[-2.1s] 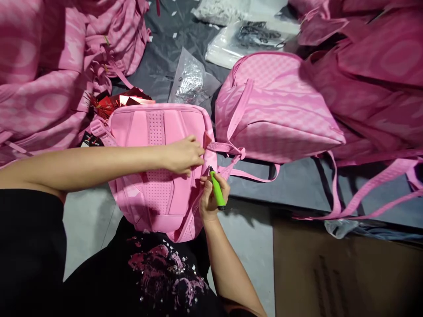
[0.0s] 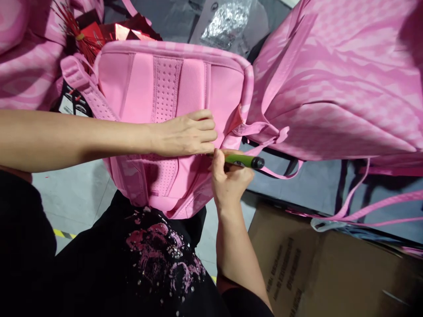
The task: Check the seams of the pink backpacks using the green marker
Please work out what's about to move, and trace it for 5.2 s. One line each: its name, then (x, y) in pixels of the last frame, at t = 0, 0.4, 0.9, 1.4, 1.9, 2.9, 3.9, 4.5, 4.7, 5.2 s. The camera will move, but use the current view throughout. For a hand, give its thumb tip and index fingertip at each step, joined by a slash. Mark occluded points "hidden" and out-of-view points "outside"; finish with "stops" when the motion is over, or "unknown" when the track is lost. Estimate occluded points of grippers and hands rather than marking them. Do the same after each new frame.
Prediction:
green marker: (238, 159) (243, 166) (250, 236) (240, 206) (240, 186) (218, 188) (180, 154) (252, 193) (229, 193) (212, 200)
pink backpack: (172, 128) (173, 129) (170, 162) (182, 190) (181, 179) (167, 184) (172, 191) (176, 179) (184, 181) (189, 182)
left hand: (213, 146)/(199, 152) (211, 143)/(199, 146) (221, 167)/(201, 161) (196, 153)/(197, 151) (211, 163)/(208, 166) (203, 167)/(206, 170) (165, 138)/(168, 104) (197, 163)/(192, 164) (190, 174)/(184, 176) (198, 139)/(255, 107)
right hand: (220, 150)/(216, 157) (221, 153)/(217, 158) (231, 207)/(256, 211) (233, 195)/(237, 182) (247, 169)/(243, 171) (216, 169)/(209, 162) (183, 131)/(183, 132) (224, 175)/(241, 165) (211, 182)/(227, 168) (201, 193)/(202, 176)

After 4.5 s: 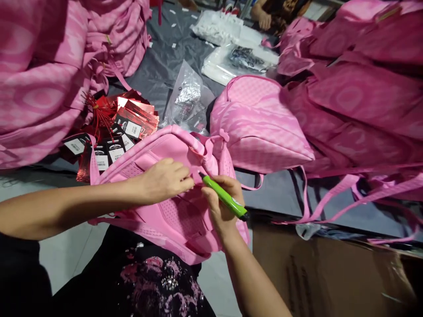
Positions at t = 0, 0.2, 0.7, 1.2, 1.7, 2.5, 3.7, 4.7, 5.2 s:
green marker: (223, 195) (210, 198) (200, 206) (204, 186) (203, 185) (204, 182) (198, 182) (180, 174) (179, 174)
pink backpack: (172, 195) (178, 195) (182, 200) (177, 194) (175, 189) (178, 188) (175, 192) (179, 196) (179, 195)
left hand: (186, 181)/(182, 182) (181, 189)/(177, 192) (184, 165)/(215, 142) (193, 156)/(216, 143) (189, 156)/(214, 139) (201, 165)/(217, 133) (166, 161)/(200, 132) (159, 154)/(191, 133) (151, 152)/(184, 128)
right hand: (204, 186)/(213, 178) (197, 193)/(205, 181) (191, 202)/(190, 189) (197, 188)/(192, 179) (195, 183)/(191, 176) (195, 181)/(190, 174) (189, 180)/(183, 173) (174, 175)/(169, 164) (174, 175)/(169, 164)

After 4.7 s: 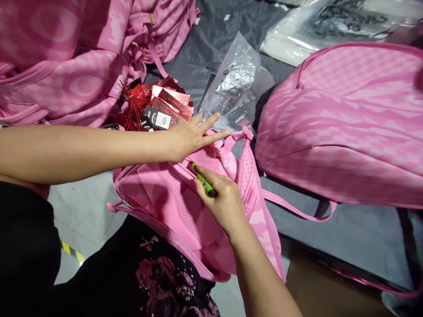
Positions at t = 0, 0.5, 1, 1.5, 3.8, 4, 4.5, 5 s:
green marker: (204, 180) (203, 180) (200, 175) (194, 171) (252, 135) (258, 132) (295, 113) (252, 159)
pink backpack: (198, 204) (199, 204) (199, 202) (192, 201) (179, 188) (177, 194) (171, 201) (175, 204)
small black card: hidden hidden hidden hidden hidden hidden (262, 91) (206, 144)
left hand: (183, 151)/(228, 130) (174, 149)/(220, 123) (177, 146)/(219, 125) (178, 146)/(218, 126) (170, 146)/(212, 127) (175, 138)/(213, 124) (197, 131)/(217, 104) (196, 146)/(207, 131)
right hand: (196, 180)/(192, 166) (196, 180)/(193, 165) (189, 170)/(185, 158) (188, 168)/(185, 159) (223, 131)/(223, 131) (231, 129)/(229, 130) (275, 102)/(256, 87) (227, 146)/(218, 142)

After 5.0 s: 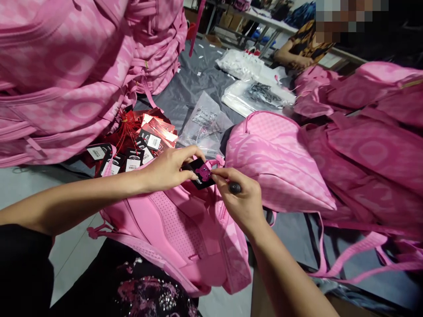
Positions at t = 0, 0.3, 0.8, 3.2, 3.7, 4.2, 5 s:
green marker: (233, 187) (227, 192) (186, 193) hidden hidden (243, 240) (196, 207)
pink backpack: (178, 225) (181, 222) (181, 215) hidden hidden (328, 167) (328, 167)
pink backpack: (56, 44) (56, 44) (56, 44) outside hidden (181, 246) (178, 212)
left hand: (193, 174)/(202, 164) (175, 187)/(183, 174) (162, 184)/(163, 153) (79, 51)/outside unknown
right hand: (216, 176)/(210, 172) (214, 186)/(207, 185) (189, 193)/(184, 194) unknown

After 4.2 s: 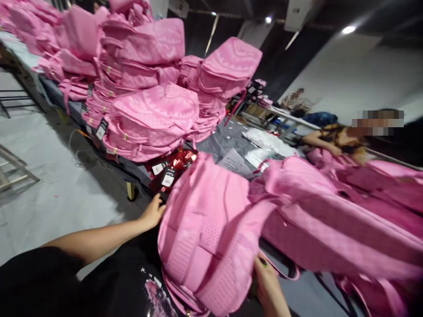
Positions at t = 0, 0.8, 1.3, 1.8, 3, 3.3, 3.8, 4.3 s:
green marker: (262, 262) (227, 211) (245, 266) (246, 261) (257, 249) (259, 239) (261, 233) (259, 231)
pink backpack: (211, 238) (208, 217) (205, 232) (209, 223) (209, 204) (210, 203) (210, 202) (211, 199)
left hand: (167, 199)/(167, 194) (200, 230)/(208, 224) (246, 238)/(241, 231) (245, 203)/(241, 196) (234, 219)/(229, 223) stops
right hand: (248, 247)/(246, 248) (226, 216)/(228, 206) (235, 251)/(240, 249) (238, 253)/(247, 255) (246, 235)/(247, 236) (247, 227)/(246, 231) (246, 220)/(244, 227) (244, 222)/(243, 228)

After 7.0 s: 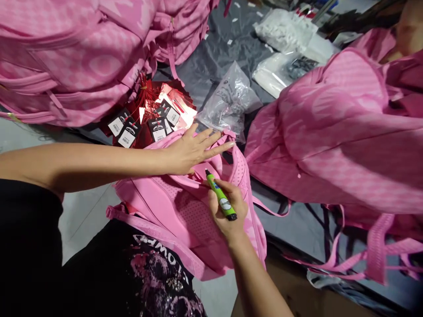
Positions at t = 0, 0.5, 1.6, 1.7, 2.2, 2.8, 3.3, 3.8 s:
green marker: (221, 195) (215, 188) (217, 183) (213, 180) (210, 179) (206, 177) (196, 177) (198, 177)
pink backpack: (192, 203) (191, 196) (190, 193) (190, 193) (188, 193) (186, 194) (191, 200) (194, 203)
left hand: (197, 169)/(234, 143) (200, 161)/(226, 140) (200, 163)/(221, 138) (199, 163)/(221, 138) (197, 162)/(220, 138) (191, 160)/(220, 137) (172, 161)/(207, 136) (168, 153)/(203, 136)
right hand: (210, 192)/(215, 179) (208, 185)/(201, 176) (209, 182)/(203, 173) (207, 179)/(200, 171) (202, 177)/(197, 170) (199, 176)/(194, 169) (191, 175)/(187, 167) (191, 177)/(188, 167)

